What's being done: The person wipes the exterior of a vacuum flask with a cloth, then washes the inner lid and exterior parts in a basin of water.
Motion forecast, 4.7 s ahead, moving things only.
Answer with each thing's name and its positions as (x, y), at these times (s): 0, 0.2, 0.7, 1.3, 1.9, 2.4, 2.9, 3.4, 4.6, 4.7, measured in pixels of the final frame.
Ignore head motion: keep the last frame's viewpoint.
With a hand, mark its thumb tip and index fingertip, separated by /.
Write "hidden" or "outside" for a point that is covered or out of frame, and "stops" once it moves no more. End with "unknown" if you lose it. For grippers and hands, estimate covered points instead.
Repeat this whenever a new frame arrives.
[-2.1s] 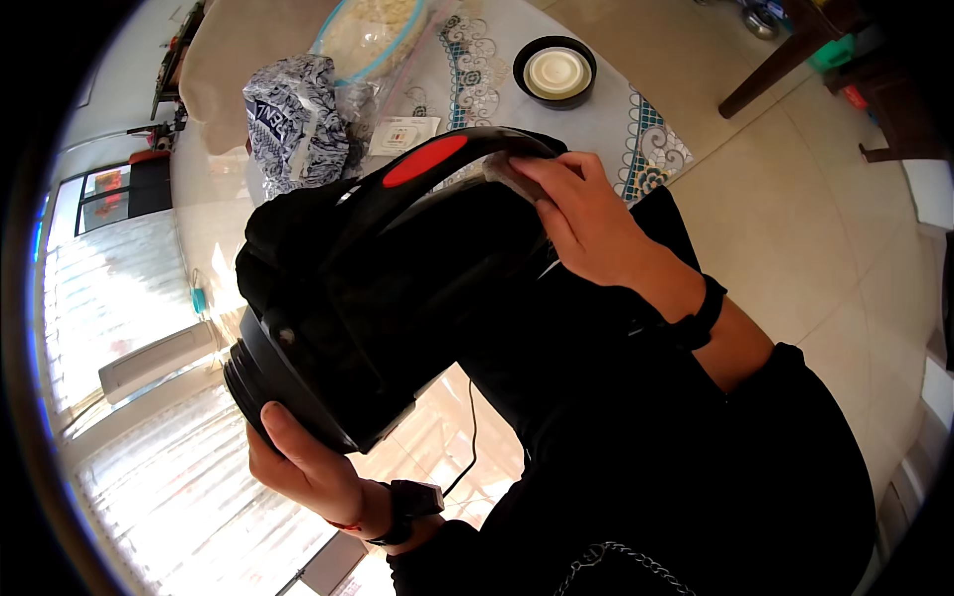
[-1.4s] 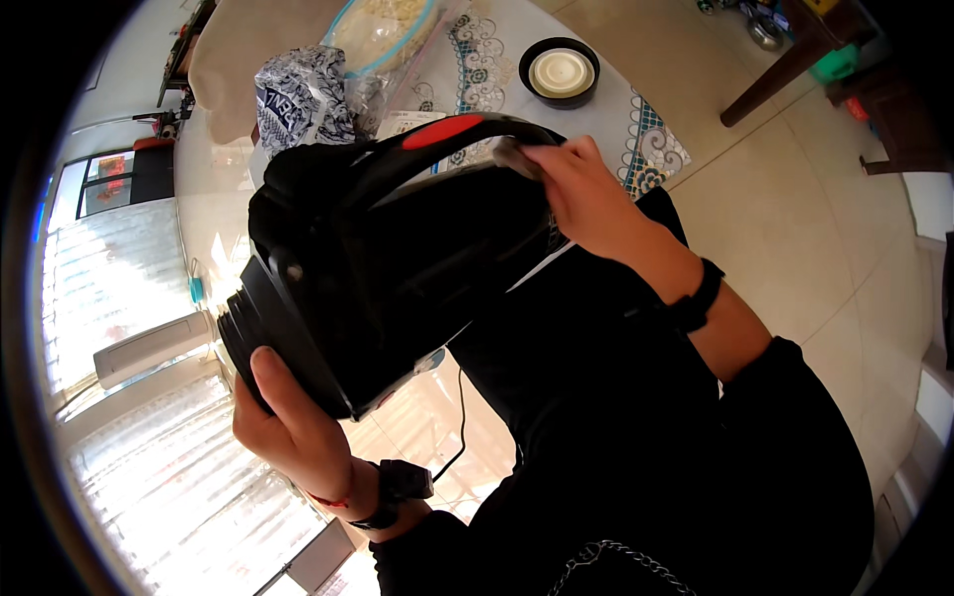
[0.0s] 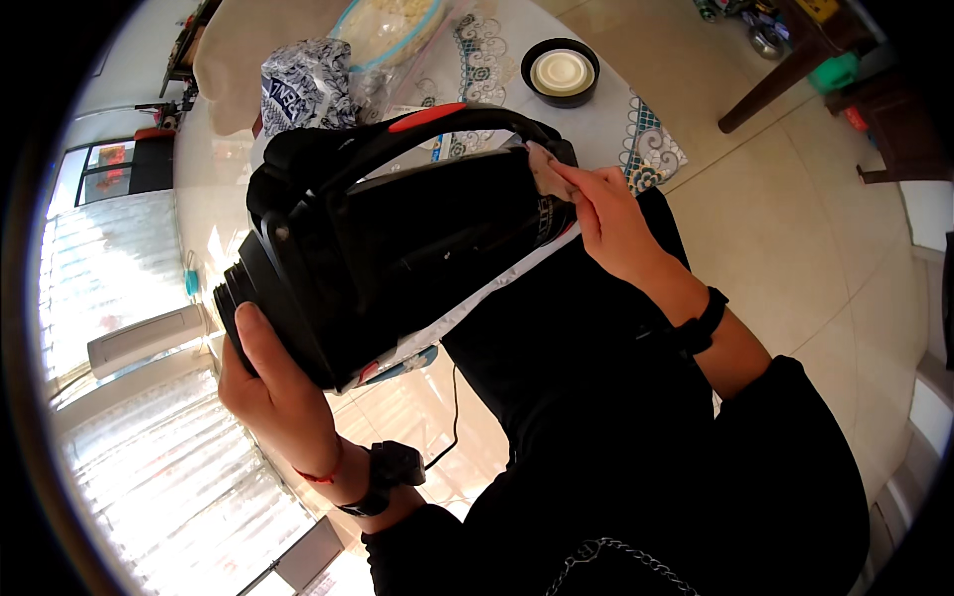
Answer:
small pinkish-beige cloth: (547, 173) (523, 141) (595, 209) (525, 161) (554, 187) (524, 129) (526, 137) (510, 131) (530, 165) (536, 193)
left hand: (236, 304)/(272, 300) (244, 298)/(281, 297) (230, 292)/(266, 284) (234, 313)/(271, 305) (224, 307)/(259, 299) (239, 338)/(259, 318) (237, 341)/(257, 321) unknown
right hand: (574, 194)/(557, 167) (556, 157)/(529, 133) (621, 216)/(605, 200) (555, 186)/(534, 160) (587, 209)/(567, 190) (546, 156)/(529, 122) (545, 153)/(528, 128) (527, 148)/(514, 132) (548, 203)/(535, 156) (548, 237)/(536, 190)

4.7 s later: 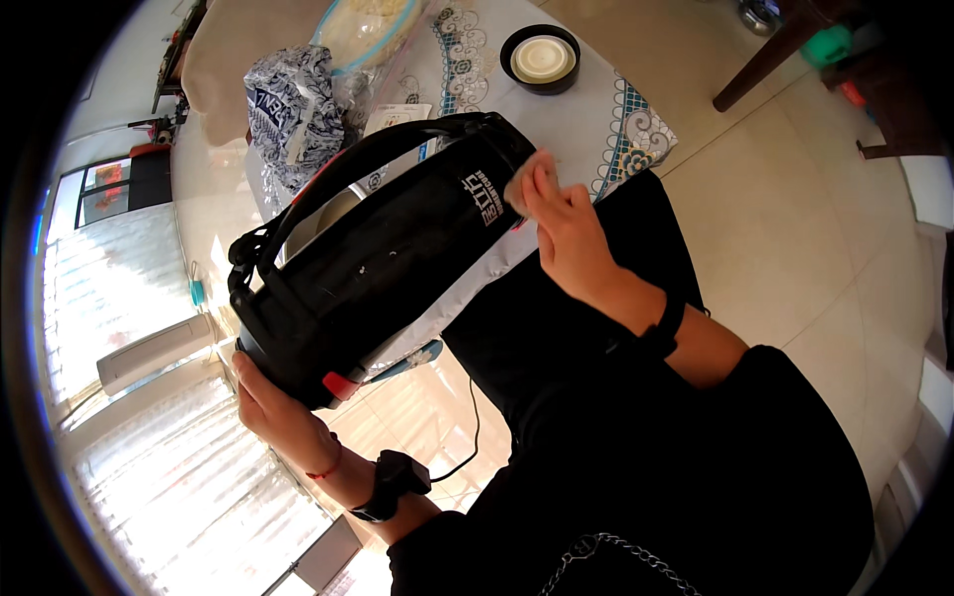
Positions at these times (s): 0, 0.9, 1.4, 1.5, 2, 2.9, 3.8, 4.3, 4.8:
black vacuum flask with strap: (377, 256) (388, 259) (392, 258) (393, 260) (396, 265) (385, 272) (396, 273) stops
small pinkish-beige cloth: (523, 185) (497, 115) (539, 134) (547, 149) (539, 145) (546, 175) (533, 126) (537, 128) (565, 152)
left hand: (232, 355)/(258, 338) (244, 361)/(258, 337) (237, 360)/(256, 333) (241, 368)/(253, 340) (252, 364)/(277, 345) (237, 373)/(255, 348) (256, 385)/(270, 356) (251, 381)/(266, 354) (245, 381)/(263, 353)
right hand: (539, 228)/(523, 182) (528, 130)/(496, 114) (566, 172)/(536, 149) (571, 176)/(543, 158) (548, 161)/(547, 141) (545, 181)/(548, 171) (527, 145)/(550, 124) (533, 143)/(552, 123) (541, 159)/(571, 152)

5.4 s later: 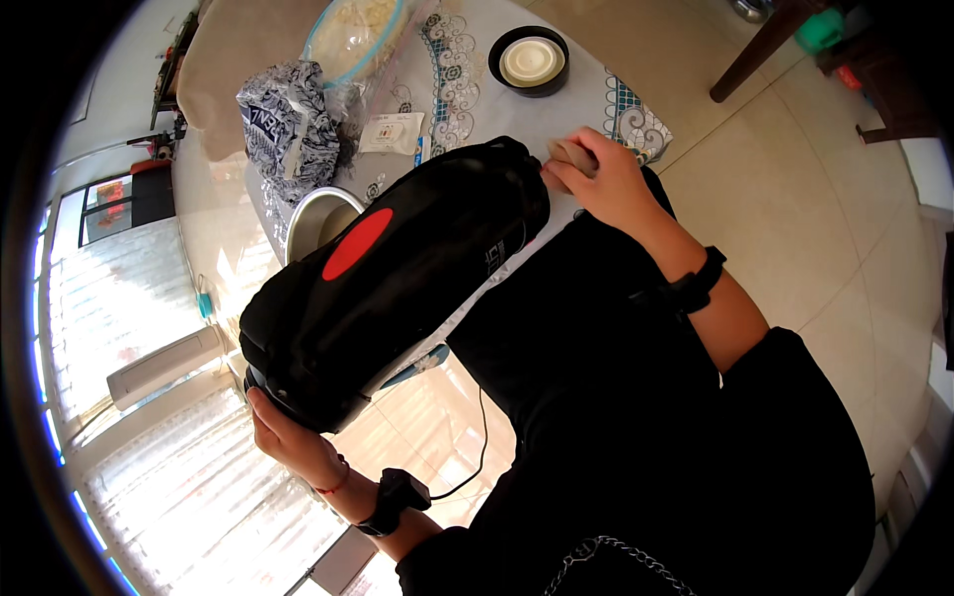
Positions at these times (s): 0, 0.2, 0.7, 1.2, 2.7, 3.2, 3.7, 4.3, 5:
black vacuum flask with strap: (388, 280) (389, 279) (389, 287) (388, 288) (355, 270) (352, 278) (351, 277) (348, 276) (317, 308)
small pinkish-beige cloth: (571, 158) (532, 140) (552, 166) (513, 193) (548, 158) (482, 167) (482, 244) (464, 378) (410, 314)
left hand: (247, 393)/(261, 366) (251, 392)/(266, 366) (255, 392)/(271, 368) (256, 388)/(276, 368) (244, 346)/(256, 333) (231, 337)/(245, 302) (211, 300)/(242, 315) (210, 301)/(239, 312) (275, 317)/(257, 301)
right hand: (550, 169)/(563, 151) (520, 154)/(530, 132) (544, 181)/(542, 159) (535, 195)/(514, 176) (528, 168)/(537, 176) (473, 193)/(473, 164) (464, 286)/(450, 259) (461, 347)/(464, 340) (400, 272)/(328, 301)

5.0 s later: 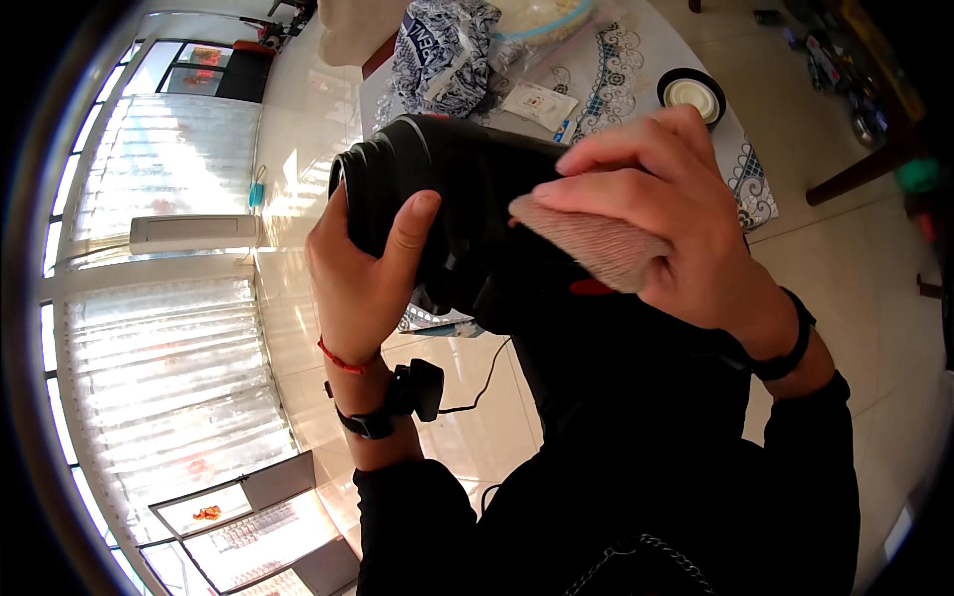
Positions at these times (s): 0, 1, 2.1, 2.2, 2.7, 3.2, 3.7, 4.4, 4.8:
black vacuum flask with strap: (477, 206) (481, 191) (469, 192) (469, 190) (464, 210) (453, 222) (477, 244) (476, 229) (502, 232)
small pinkish-beige cloth: (596, 243) (564, 257) (545, 271) (543, 284) (532, 306) (502, 286) (488, 185) (533, 252) (596, 280)
left hand: (442, 189)/(404, 173) (452, 136)/(406, 189) (422, 182)/(400, 189) (422, 183)/(401, 191) (413, 197)/(396, 204) (394, 208)/(388, 211) (382, 212)/(390, 225) (344, 214)/(365, 224) (340, 231)/(358, 224)
right hand: (589, 207)/(538, 193) (579, 236)/(527, 229) (537, 253)/(506, 243) (535, 267)/(509, 258) (529, 265)/(504, 263) (539, 268)/(472, 215) (516, 195)/(474, 136) (547, 272)/(523, 224) (615, 275)/(608, 270)

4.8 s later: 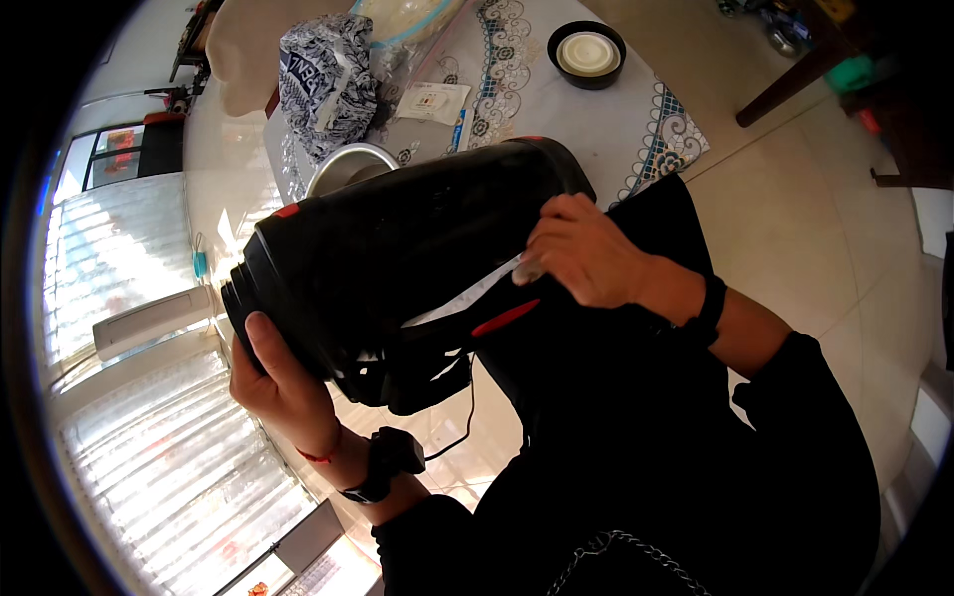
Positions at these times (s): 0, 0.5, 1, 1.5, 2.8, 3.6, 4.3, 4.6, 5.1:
small pinkish-beige cloth: (528, 271) (562, 228) (568, 194) (556, 213) (570, 233) (562, 185) (546, 165) (504, 127) (555, 135)
left hand: (251, 309)/(271, 292) (258, 331)/(279, 312) (259, 334)/(277, 317) (268, 342)/(288, 324) (278, 338)/(296, 315) (260, 342)/(276, 321) (269, 354)/(288, 336) stops
right hand: (546, 261)/(538, 257) (558, 230)/(565, 217) (568, 191)/(576, 175) (566, 209)/(565, 196) (592, 218)/(577, 222) (577, 200)/(560, 192) (558, 178)/(547, 174) (516, 145)/(507, 144) (557, 159)/(542, 141)

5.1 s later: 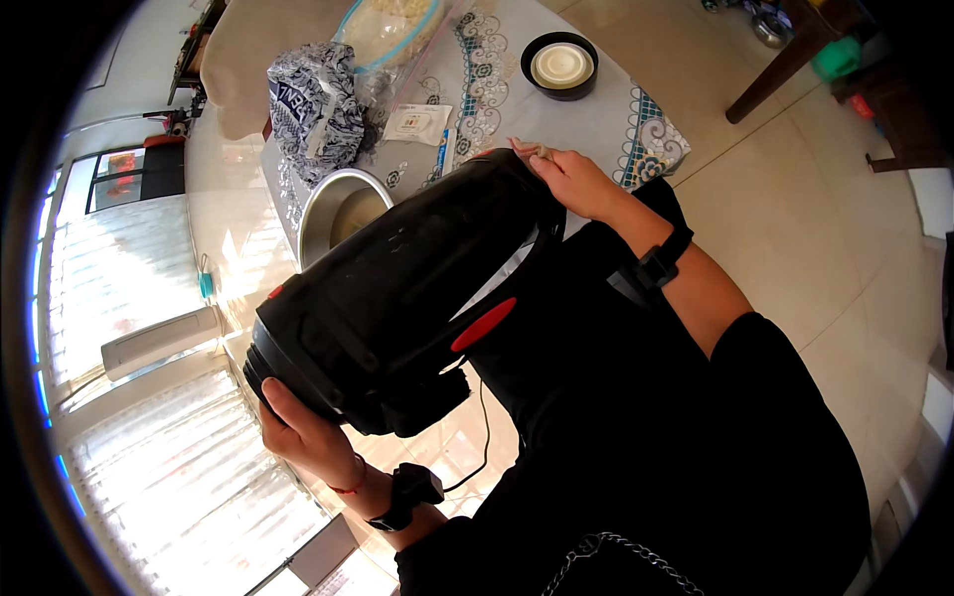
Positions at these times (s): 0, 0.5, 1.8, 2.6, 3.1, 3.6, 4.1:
small pinkish-beige cloth: (529, 150) (545, 162) (574, 157) (545, 186) (540, 160) (561, 206) (496, 180)
left hand: (260, 383)/(282, 363) (261, 382)/(272, 360) (238, 357)/(255, 338) (236, 355)/(262, 340) (239, 356)/(256, 337) (236, 349)/(263, 338) (255, 370)/(275, 353)
right hand: (533, 174)/(518, 157) (550, 142)/(527, 146) (577, 150)/(552, 158) (544, 196)/(536, 195) (551, 165)/(543, 161) (568, 206)/(562, 204) (504, 200)/(477, 167)

